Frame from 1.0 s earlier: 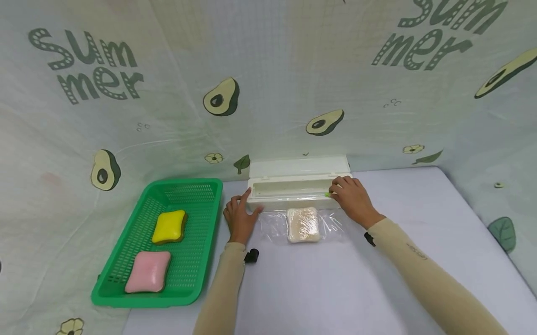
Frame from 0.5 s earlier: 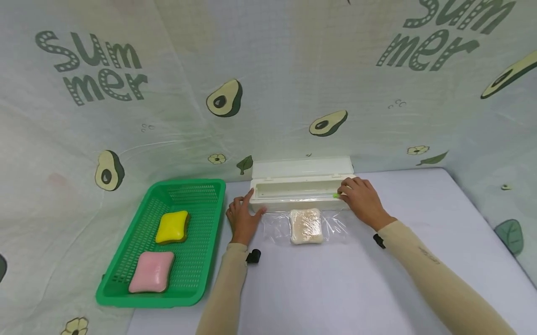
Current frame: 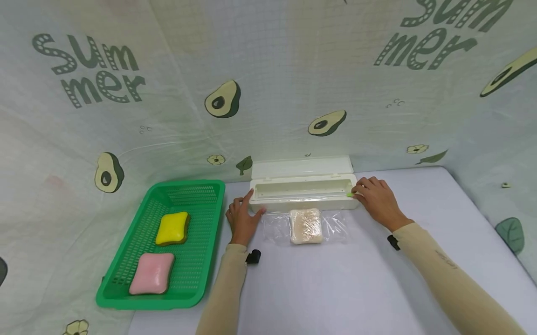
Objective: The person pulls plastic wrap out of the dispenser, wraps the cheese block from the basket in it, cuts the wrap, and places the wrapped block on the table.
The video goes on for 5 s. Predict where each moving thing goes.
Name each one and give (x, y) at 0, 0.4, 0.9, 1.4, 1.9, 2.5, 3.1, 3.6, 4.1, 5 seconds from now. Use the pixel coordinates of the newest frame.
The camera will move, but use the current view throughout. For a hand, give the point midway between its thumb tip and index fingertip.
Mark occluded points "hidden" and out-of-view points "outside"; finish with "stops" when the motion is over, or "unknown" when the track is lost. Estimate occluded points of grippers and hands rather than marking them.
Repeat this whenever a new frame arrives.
white speckled cheese block: (305, 226) (305, 226) (305, 226) (305, 226) (305, 226) (307, 235) (307, 240) stops
crinkled piece of clear plastic wrap: (305, 226) (305, 226) (305, 226) (305, 226) (306, 226) (307, 235) (306, 240) (306, 240) (307, 252) (307, 241)
left hand: (259, 201) (259, 201) (258, 201) (260, 202) (269, 216) (267, 229) (258, 226) (305, 244) (302, 243) (303, 262)
right hand: (358, 196) (359, 196) (365, 197) (336, 202) (337, 204) (345, 225) (346, 230) (313, 240) (321, 251) (329, 259)

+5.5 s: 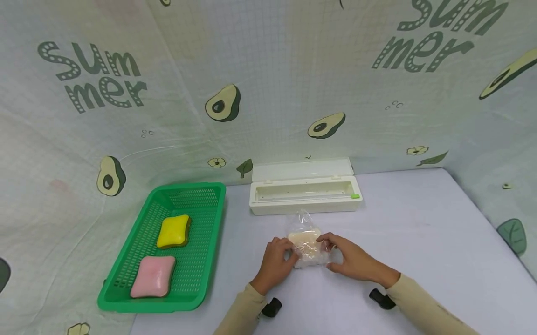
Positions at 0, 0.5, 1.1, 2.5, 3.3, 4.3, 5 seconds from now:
white speckled cheese block: (307, 247) (308, 248) (305, 246) (306, 251) (308, 252) (309, 258) (309, 259)
crinkled piece of clear plastic wrap: (307, 242) (307, 244) (303, 242) (305, 245) (306, 244) (309, 257) (309, 259)
left hand: (301, 257) (300, 253) (296, 249) (305, 267) (293, 233) (302, 251) (303, 262)
right hand: (324, 257) (322, 247) (313, 257) (318, 266) (315, 226) (324, 251) (321, 272)

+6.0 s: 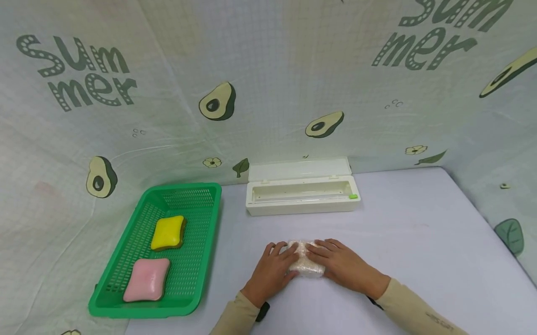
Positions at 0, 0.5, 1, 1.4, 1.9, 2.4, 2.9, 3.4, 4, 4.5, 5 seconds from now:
white speckled cheese block: (306, 260) (315, 261) (315, 262) (316, 261) (345, 250) (377, 234) (392, 229) (393, 229) (389, 230) (396, 229) (396, 229)
crinkled piece of clear plastic wrap: (306, 260) (315, 261) (315, 262) (316, 261) (345, 250) (377, 234) (392, 229) (393, 229) (389, 230) (396, 229) (396, 229)
left hand: (301, 268) (305, 262) (297, 258) (302, 264) (333, 254) (366, 238) (382, 234) (379, 234) (352, 242) (326, 237) (284, 213)
right hand: (317, 267) (317, 245) (315, 251) (327, 267) (357, 252) (391, 237) (407, 229) (408, 231) (404, 228) (385, 224) (360, 215)

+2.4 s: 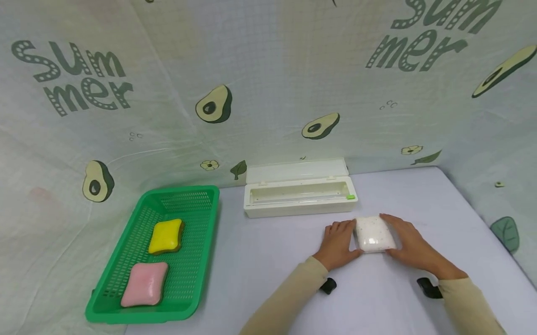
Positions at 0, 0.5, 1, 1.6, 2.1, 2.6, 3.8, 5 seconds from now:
white speckled cheese block: (374, 234) (388, 228) (389, 228) (386, 230) (392, 229) stops
crinkled piece of clear plastic wrap: (374, 234) (388, 228) (389, 228) (386, 229) (392, 228) stops
left hand: (363, 238) (379, 233) (376, 234) (350, 242) (324, 238) (282, 215) (272, 206) (266, 200)
right hand: (389, 236) (404, 228) (405, 230) (400, 227) (382, 224) (357, 215) (329, 203) (332, 199)

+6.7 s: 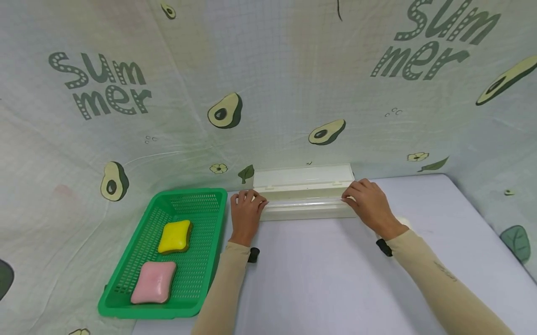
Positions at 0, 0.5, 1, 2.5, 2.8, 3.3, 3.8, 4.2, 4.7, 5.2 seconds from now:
smooth sheet of clear plastic wrap: (305, 201) (305, 201) (306, 200) (307, 197) (307, 196) (308, 194) (309, 193) (311, 190) (312, 188) (312, 184)
left hand: (267, 203) (265, 199) (263, 197) (260, 193) (259, 192) (258, 189) (259, 186) (258, 182) (258, 177) (257, 171)
right hand: (349, 202) (353, 200) (356, 197) (363, 191) (367, 189) (371, 185) (375, 181) (379, 178) (382, 175) (383, 167)

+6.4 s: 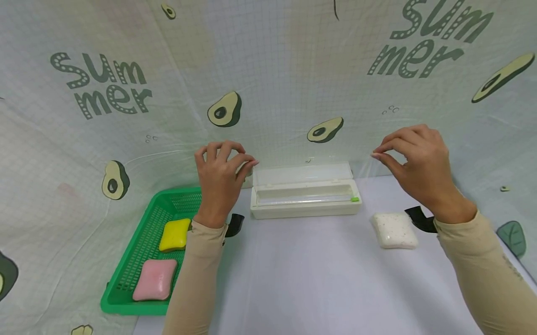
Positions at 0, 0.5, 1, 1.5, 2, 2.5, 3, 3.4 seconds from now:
smooth sheet of clear plastic wrap: (310, 177) (311, 175) (311, 174) (312, 172) (313, 169) (314, 169) (315, 182) (317, 208)
left hand: (254, 160) (252, 156) (251, 153) (250, 150) (249, 146) (246, 146) (245, 170) (246, 216)
right hand: (382, 153) (385, 148) (388, 146) (392, 140) (394, 136) (399, 133) (409, 159) (416, 218)

